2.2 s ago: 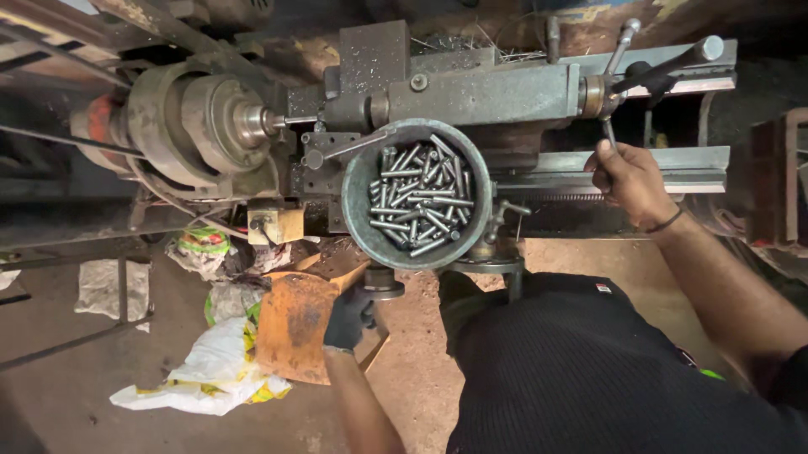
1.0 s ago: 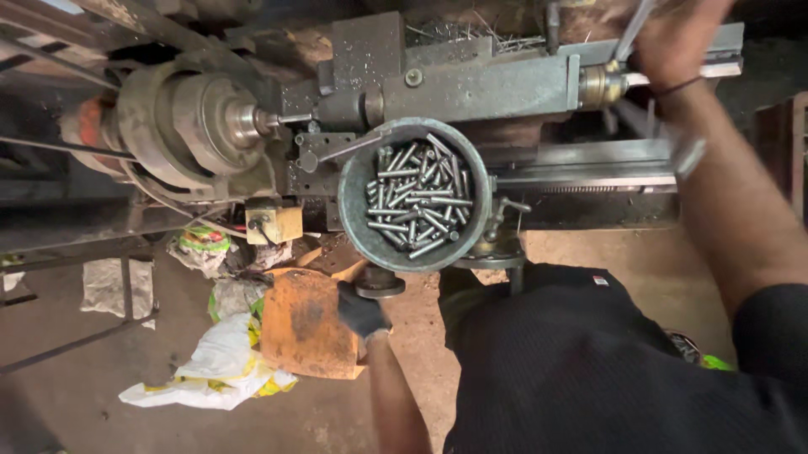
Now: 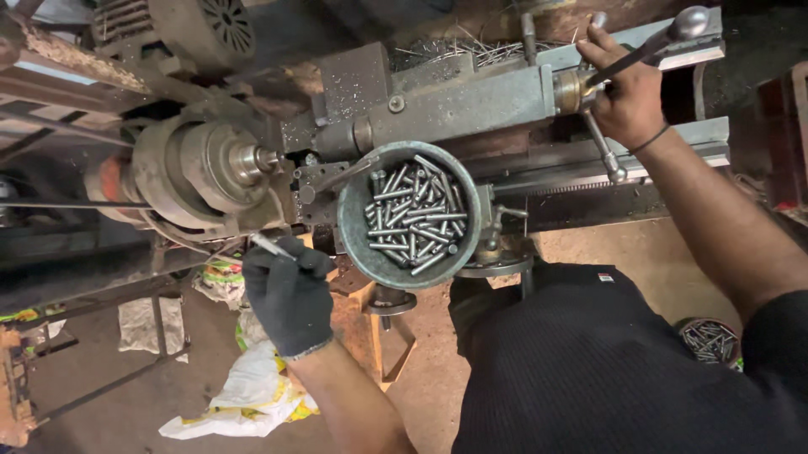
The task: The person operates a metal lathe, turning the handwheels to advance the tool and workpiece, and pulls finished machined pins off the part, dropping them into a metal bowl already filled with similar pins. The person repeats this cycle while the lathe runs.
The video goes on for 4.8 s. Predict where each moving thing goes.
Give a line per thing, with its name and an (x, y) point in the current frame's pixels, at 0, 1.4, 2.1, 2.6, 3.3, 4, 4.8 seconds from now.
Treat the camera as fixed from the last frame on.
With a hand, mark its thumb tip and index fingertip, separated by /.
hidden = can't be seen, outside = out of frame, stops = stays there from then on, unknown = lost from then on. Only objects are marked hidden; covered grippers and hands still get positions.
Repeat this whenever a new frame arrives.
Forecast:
steel pin: (271, 247) (297, 151) (296, 149) (296, 149) (296, 149) (296, 149) hidden
left hand: (299, 250)/(285, 241) (287, 171)/(283, 155) (425, 301)/(418, 299) (406, 302)/(381, 293) (401, 307)/(398, 301) (371, 278)/(352, 271) (358, 194)/(369, 182)
right hand: (586, 83)/(583, 46) (602, 125)/(587, 134) (600, 123)/(592, 156) (597, 121)/(590, 153) (592, 137)/(606, 156) unknown

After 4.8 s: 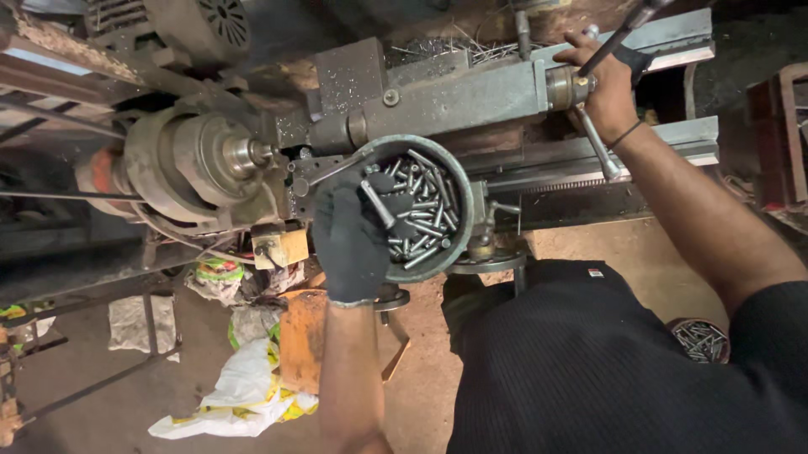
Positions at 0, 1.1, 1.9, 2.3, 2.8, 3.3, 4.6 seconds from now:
steel pin: (377, 203) hidden hidden (289, 145) stops
left hand: (352, 188)/(364, 176) (288, 148)/(302, 134) (294, 155)/(306, 140) (282, 191)/(274, 180) (375, 300)/(391, 310) (378, 303)/(373, 290) (324, 291)/(304, 291)
right hand: (566, 96)/(562, 55) (567, 101)/(566, 68) (753, 76)/(701, 113) (585, 121)/(572, 142) (585, 120)/(571, 145) (587, 118)/(573, 143) outside

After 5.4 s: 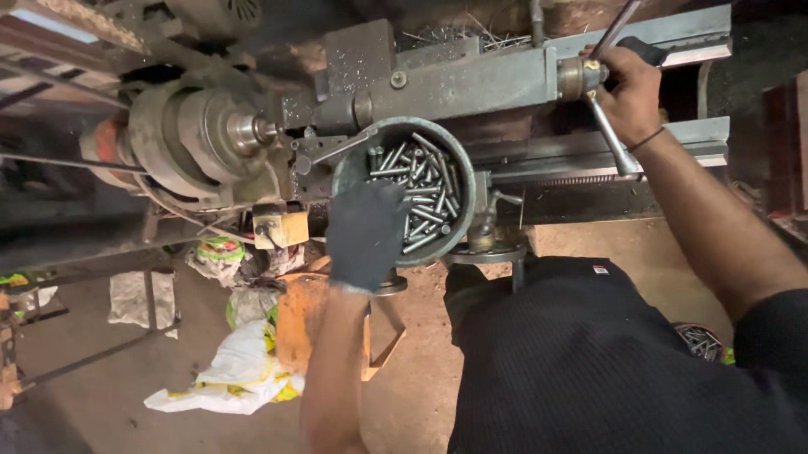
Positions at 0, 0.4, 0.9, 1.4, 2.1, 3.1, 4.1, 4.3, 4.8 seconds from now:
spoked tailstock handwheel: (588, 77) (582, 80) (590, 83) (596, 86) (594, 80) (602, 75) (603, 70) (603, 69) (585, 74)
left hand: (413, 210)/(401, 197) (390, 190)/(386, 174) (285, 123)/(289, 112) (288, 132)/(302, 122) (299, 217)/(289, 209) (399, 289)/(369, 274) (344, 282)/(341, 284) (344, 263)/(320, 252) (368, 203)/(358, 188)
right hand: (583, 80)/(588, 52) (590, 88)/(593, 64) (589, 89)/(594, 59) (596, 117)/(606, 115) (599, 115)/(583, 141) (604, 112)/(587, 137) outside (645, 33)/outside (599, 55)/(614, 6)

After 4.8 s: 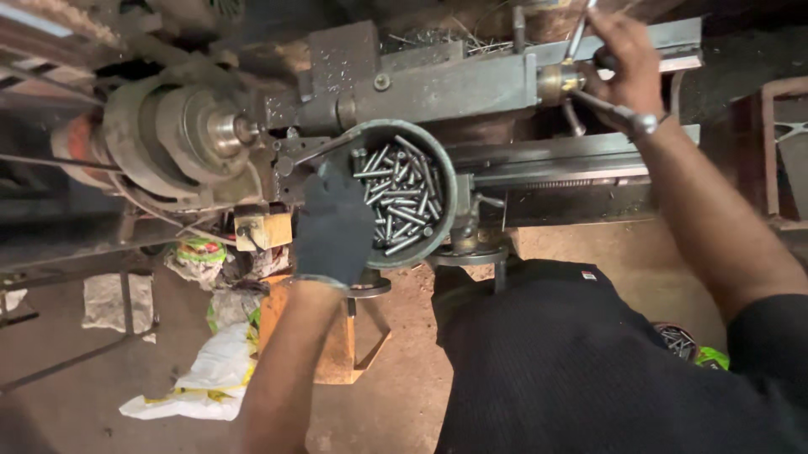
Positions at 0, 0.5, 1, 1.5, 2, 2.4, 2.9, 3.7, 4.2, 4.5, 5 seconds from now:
spoked tailstock handwheel: (567, 82) (569, 82) (586, 77) (595, 67) (605, 74) (602, 83) (596, 85) (601, 81) (602, 79) (603, 80) (609, 84)
small cross-slide handwheel: (367, 286) (367, 286) (367, 286) (367, 286) (367, 286) (367, 286) (367, 286) (385, 287) stops
steel pin: hidden hidden hidden (380, 181) (346, 157) (323, 141) (301, 125) (292, 126) stops
left hand: (353, 205)/(343, 190) (393, 202)/(390, 178) (396, 201)/(395, 182) (384, 187)/(385, 167) (272, 112)/(281, 86) (284, 130)/(301, 120) (283, 130)/(296, 115) (410, 296)/(412, 296) (383, 291)/(369, 277) (382, 290)/(358, 280) (375, 301)/(371, 299)
right hand: (580, 63)/(594, 17) (569, 92)/(566, 54) (574, 105)/(581, 94) (586, 115)/(599, 87) (598, 92)/(605, 88) (601, 88)/(604, 71) (661, 120)/(640, 119) (608, 119)/(587, 141) (608, 118)/(589, 139) (594, 130)/(593, 150) (586, 133)/(603, 139)

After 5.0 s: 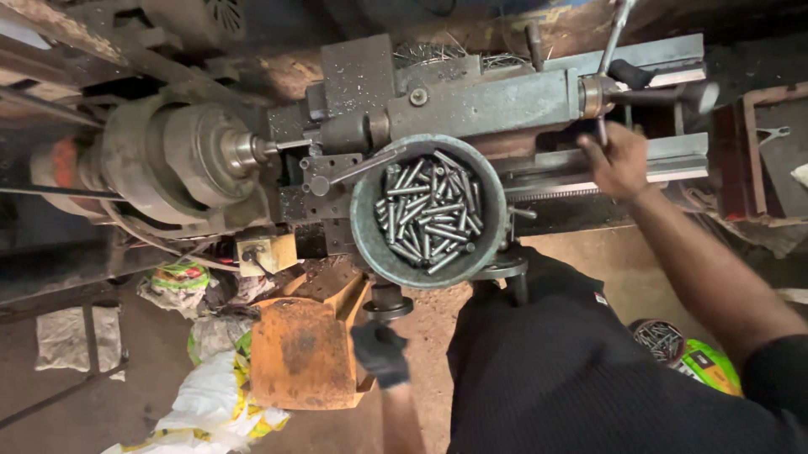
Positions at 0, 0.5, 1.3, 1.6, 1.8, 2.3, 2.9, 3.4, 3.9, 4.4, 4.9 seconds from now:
spoked tailstock handwheel: (602, 96) (590, 96) (581, 99) (583, 101) (584, 100) (583, 101) (583, 105) (582, 108) (582, 109) (588, 107) (588, 110)
left hand: (376, 319)/(371, 317) (391, 276)/(377, 258) (412, 238)/(403, 227) (434, 230)/(411, 223) (431, 228)/(419, 224) (414, 202)/(409, 183) (425, 213)/(412, 198) (406, 215)/(408, 191) (437, 204)/(437, 187) (285, 139)/(287, 124) (281, 155)/(301, 143)
right hand: (583, 142)/(598, 148) (628, 49)/(641, 26) (583, 104)/(578, 66) (560, 123)/(565, 86) (563, 120)/(569, 83) (567, 117)/(571, 87) (567, 119)/(572, 99) (571, 122)/(573, 106) (569, 129)/(575, 112) (582, 131)/(584, 120) (606, 147)/(601, 156)

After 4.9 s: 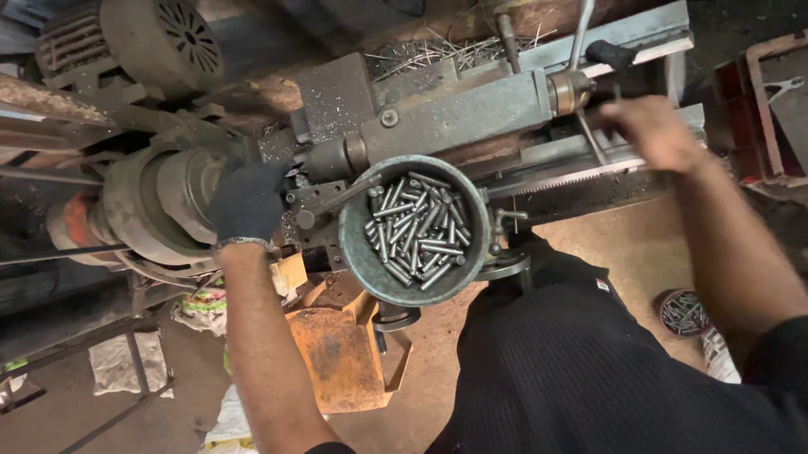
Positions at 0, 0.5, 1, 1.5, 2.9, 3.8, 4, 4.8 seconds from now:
spoked tailstock handwheel: (576, 91) (575, 86) (581, 78) (588, 69) hidden (569, 78) (569, 77) (564, 83)
left hand: (273, 182)/(291, 167) (269, 200)/(259, 184) (384, 317)/(397, 318) (387, 325)/(386, 306) (353, 312)/(329, 309) (410, 238)/(398, 220) (415, 201)/(406, 173) (245, 168)/(236, 152)
right hand: (598, 127)/(596, 136) (584, 123)/(574, 125) (588, 114)/(575, 134) (583, 129)/(586, 136) unknown

